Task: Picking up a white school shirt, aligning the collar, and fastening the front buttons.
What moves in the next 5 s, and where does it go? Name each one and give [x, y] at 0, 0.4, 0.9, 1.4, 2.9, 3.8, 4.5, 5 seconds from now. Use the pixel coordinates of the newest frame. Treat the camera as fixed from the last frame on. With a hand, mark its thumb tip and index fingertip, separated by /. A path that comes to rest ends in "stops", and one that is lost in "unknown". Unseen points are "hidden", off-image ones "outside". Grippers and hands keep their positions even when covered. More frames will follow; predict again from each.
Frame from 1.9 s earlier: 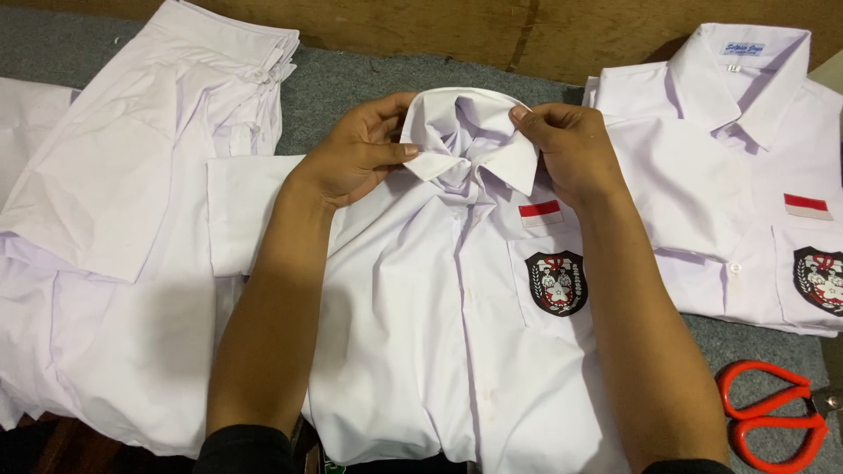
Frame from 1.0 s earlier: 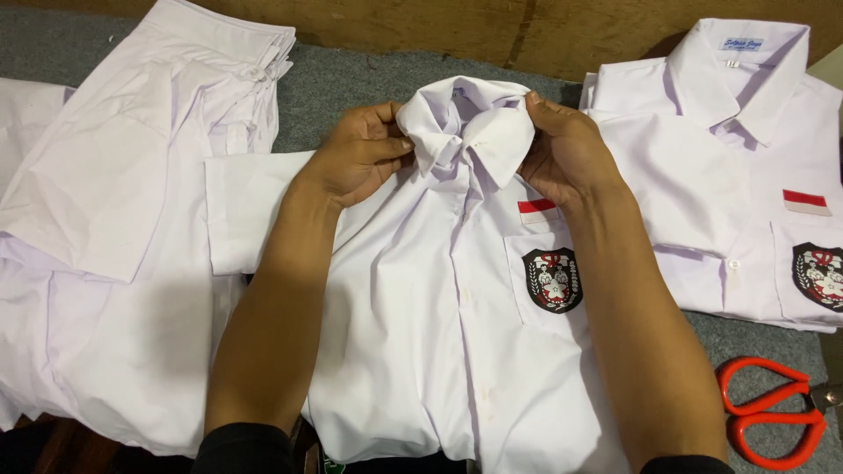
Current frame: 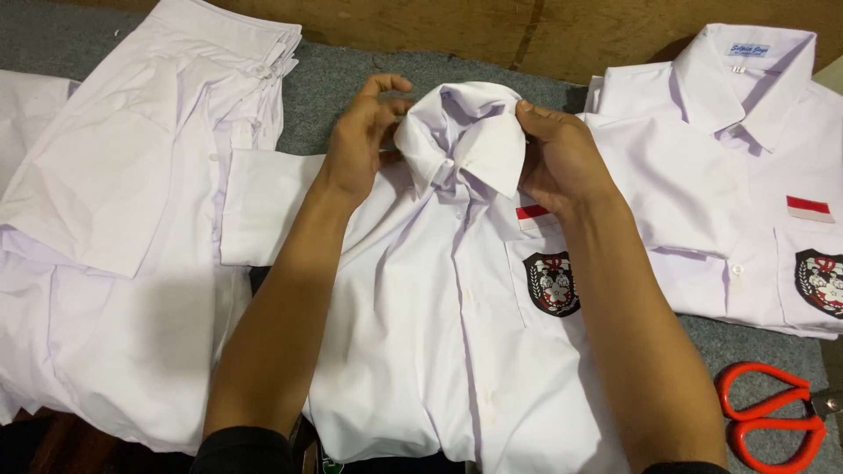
white short-sleeved school shirt with badge: [454, 290] [457, 289] [457, 290] [460, 292] [458, 291] [458, 274] [455, 263] [457, 264]
left hand: [390, 118]/[409, 92] [433, 120]/[432, 113] [400, 82]/[388, 127] [410, 118]/[418, 89] [421, 115]/[429, 112] [415, 110]/[406, 92] [425, 119]/[390, 65] [433, 127]/[453, 97]
right hand: [513, 106]/[502, 116] [502, 107]/[493, 123] [490, 90]/[477, 130] [442, 167]/[464, 134] [484, 174]/[488, 149] [463, 205]/[470, 173] [472, 203]/[474, 174] [472, 196]/[491, 202]

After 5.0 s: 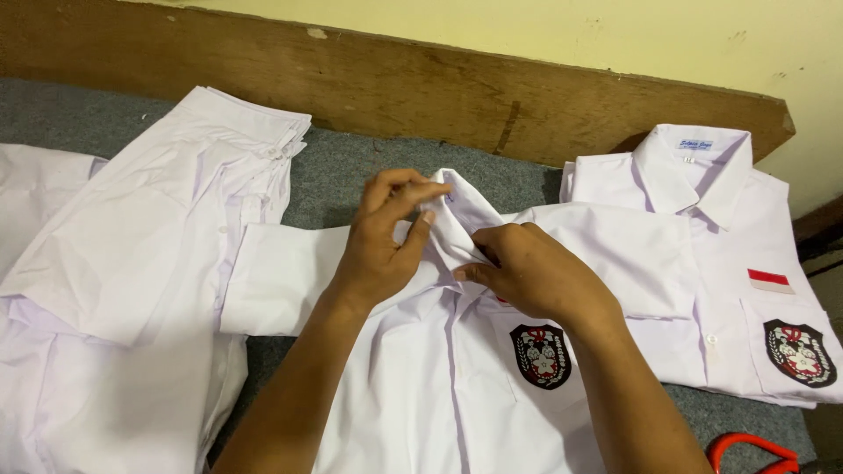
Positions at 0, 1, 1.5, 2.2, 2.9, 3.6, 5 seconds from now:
white short-sleeved school shirt with badge: [452, 336] [455, 342] [459, 341] [466, 339] [464, 340] [457, 348] [448, 369]
left hand: [429, 211]/[446, 188] [455, 241]/[448, 230] [489, 261]/[429, 182] [448, 235]/[448, 190] [448, 246]/[474, 215] [445, 227]/[464, 251] [422, 305]/[420, 305]
right hand: [465, 272]/[482, 277] [453, 287]/[489, 290] [476, 234]/[491, 258] [511, 263]/[483, 233] [502, 248]/[492, 248] [509, 271]/[498, 274] [456, 300]/[459, 304]

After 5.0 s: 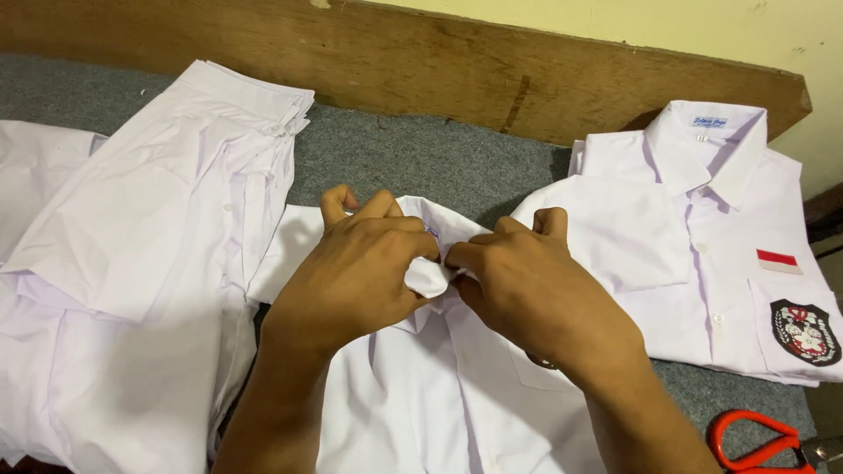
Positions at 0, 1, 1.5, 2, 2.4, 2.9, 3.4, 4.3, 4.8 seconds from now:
white short-sleeved school shirt with badge: [454, 349] [460, 352] [461, 349] [460, 351] [461, 352] [466, 329] [465, 323] [460, 338] [460, 342]
left hand: [428, 286]/[426, 285] [460, 272]/[470, 271] [468, 271]/[455, 274] [473, 274]/[430, 279] [462, 234]/[425, 260] [462, 238]/[430, 223] [470, 226]/[442, 201] [436, 199]/[431, 163] [456, 201]/[443, 172]
right hand: [463, 281]/[465, 285] [492, 277]/[490, 281] [486, 280]/[482, 283] [501, 270]/[483, 279] [471, 278]/[478, 282] [500, 209]/[501, 205] [512, 190]/[514, 185] [488, 226]/[466, 201] [507, 202]/[522, 213]

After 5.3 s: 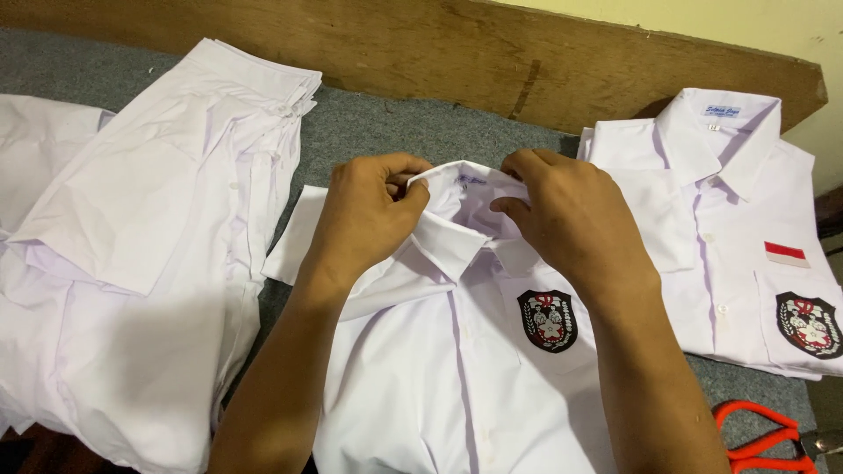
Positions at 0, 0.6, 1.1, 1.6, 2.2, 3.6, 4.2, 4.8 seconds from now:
left hand: [417, 190]/[431, 173] [444, 224]/[464, 193] [440, 217]/[450, 222] [457, 215]/[466, 216] [460, 202]/[462, 205] [433, 212]/[441, 215] [445, 219]/[447, 208] [438, 205]/[426, 217]
right hand: [510, 205]/[510, 177] [482, 221]/[477, 220] [488, 230]/[491, 231] [490, 234]/[496, 231] [518, 236]/[519, 242] [488, 203]/[487, 194] [481, 200]/[484, 199] [486, 203]/[472, 192]

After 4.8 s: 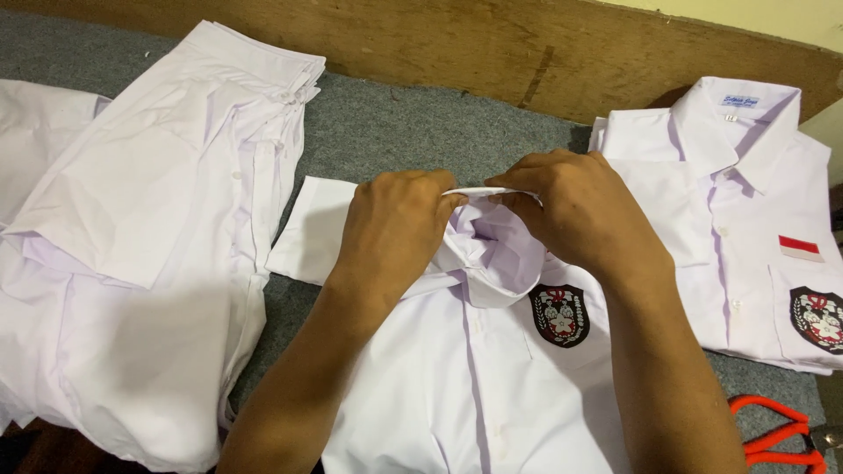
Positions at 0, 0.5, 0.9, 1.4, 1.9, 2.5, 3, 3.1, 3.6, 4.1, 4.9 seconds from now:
white short-sleeved school shirt with badge: [470, 327] [472, 326] [472, 326] [473, 329] [473, 329] [477, 324] [484, 311] [483, 316] [476, 308] [475, 293] [475, 295]
left hand: [451, 198]/[439, 210] [435, 213]/[431, 223] [450, 212]/[443, 199] [441, 209]/[440, 226] [423, 167]/[428, 177] [377, 146]/[369, 157] [272, 141]/[258, 149] [280, 155]/[260, 154] [465, 134]/[435, 130] [431, 120]/[431, 117] [478, 137]/[469, 122]
right hand: [502, 197]/[487, 184] [514, 189]/[505, 183] [522, 193]/[512, 181] [491, 212]/[486, 194] [530, 140]/[521, 150] [606, 169]/[615, 175] [713, 153]/[722, 161] [703, 163]/[717, 158] [497, 137]/[532, 167] [528, 125]/[522, 116] [502, 128]/[511, 116]

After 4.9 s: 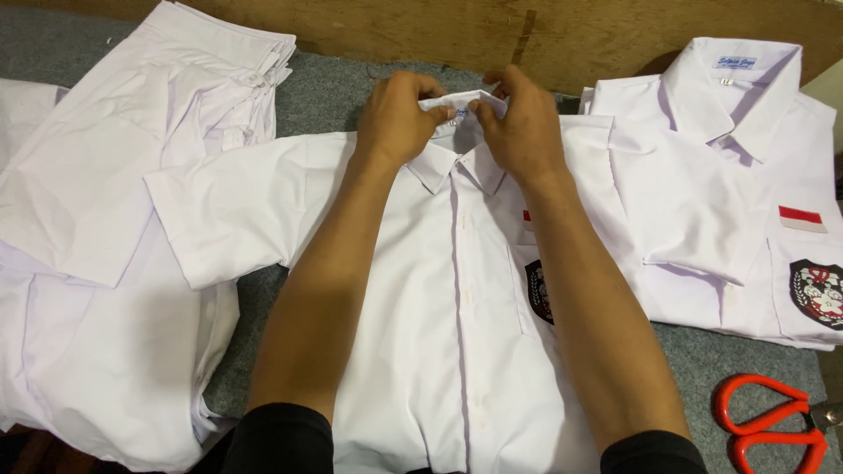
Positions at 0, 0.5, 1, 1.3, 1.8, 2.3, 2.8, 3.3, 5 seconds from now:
left hand: [455, 112]/[444, 97] [431, 104]/[432, 96] [425, 106]/[420, 110] [442, 95]/[432, 96] [396, 126]/[397, 119] [406, 107]/[404, 117] [410, 84]/[408, 62] outside outside
right hand: [479, 102]/[488, 88] [493, 90]/[498, 101] [498, 100]/[503, 125] [498, 91]/[502, 114] [429, 131]/[442, 148] [446, 105]/[457, 119] [436, 118]/[448, 128] stops

